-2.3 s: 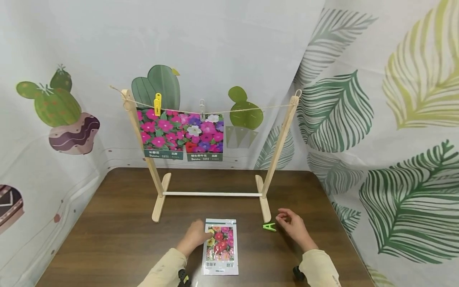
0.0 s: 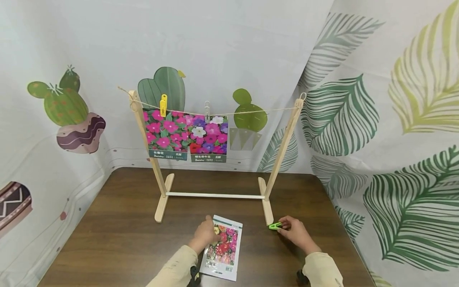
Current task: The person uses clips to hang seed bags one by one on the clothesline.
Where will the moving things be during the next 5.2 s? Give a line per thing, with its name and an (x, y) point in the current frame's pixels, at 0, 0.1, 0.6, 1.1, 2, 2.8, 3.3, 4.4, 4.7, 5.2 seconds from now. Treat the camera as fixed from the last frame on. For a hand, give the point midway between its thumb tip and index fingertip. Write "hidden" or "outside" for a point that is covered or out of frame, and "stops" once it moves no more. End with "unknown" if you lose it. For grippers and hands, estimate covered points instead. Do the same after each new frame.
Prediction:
white flower seed packet: (223, 247) (223, 246) (223, 242) (222, 233) (223, 212) (228, 188) (234, 174) (242, 153) (242, 153) (241, 157)
green clothespin: (275, 226) (276, 225) (279, 219) (278, 213) (276, 196) (274, 175) (271, 160) (268, 136) (268, 138) (270, 146)
left hand: (216, 229) (216, 229) (216, 228) (216, 220) (216, 202) (218, 177) (222, 163) (229, 144) (229, 145) (225, 152)
right hand: (280, 228) (281, 227) (284, 220) (281, 212) (279, 196) (279, 176) (276, 161) (275, 137) (275, 139) (277, 146)

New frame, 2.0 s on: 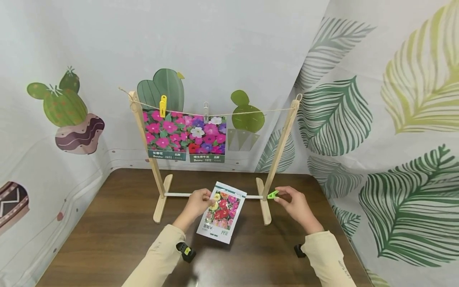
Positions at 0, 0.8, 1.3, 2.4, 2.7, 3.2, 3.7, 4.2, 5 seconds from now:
white flower seed packet: (222, 211) (227, 187) (232, 173) (240, 153) (240, 153) (239, 157) (240, 156) (236, 140) (231, 150)
green clothespin: (273, 195) (271, 174) (269, 160) (266, 135) (265, 138) (267, 145) (273, 145) (274, 144) (274, 129)
left hand: (214, 201) (217, 177) (220, 163) (227, 144) (227, 145) (224, 152) (226, 149) (223, 153) (227, 164)
right hand: (277, 196) (277, 176) (274, 160) (273, 137) (272, 139) (274, 145) (280, 146) (282, 145) (281, 129)

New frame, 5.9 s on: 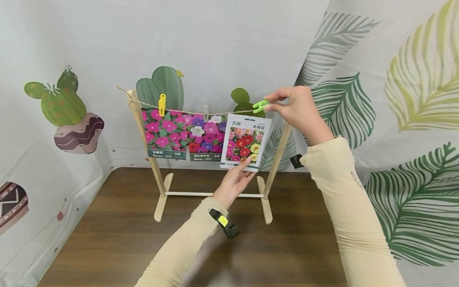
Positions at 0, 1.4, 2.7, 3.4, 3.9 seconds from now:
green clothespin: (260, 106) (252, 110) (251, 111) (250, 112) hidden
right hand: (267, 104) (255, 106) (251, 107) (251, 109) unknown

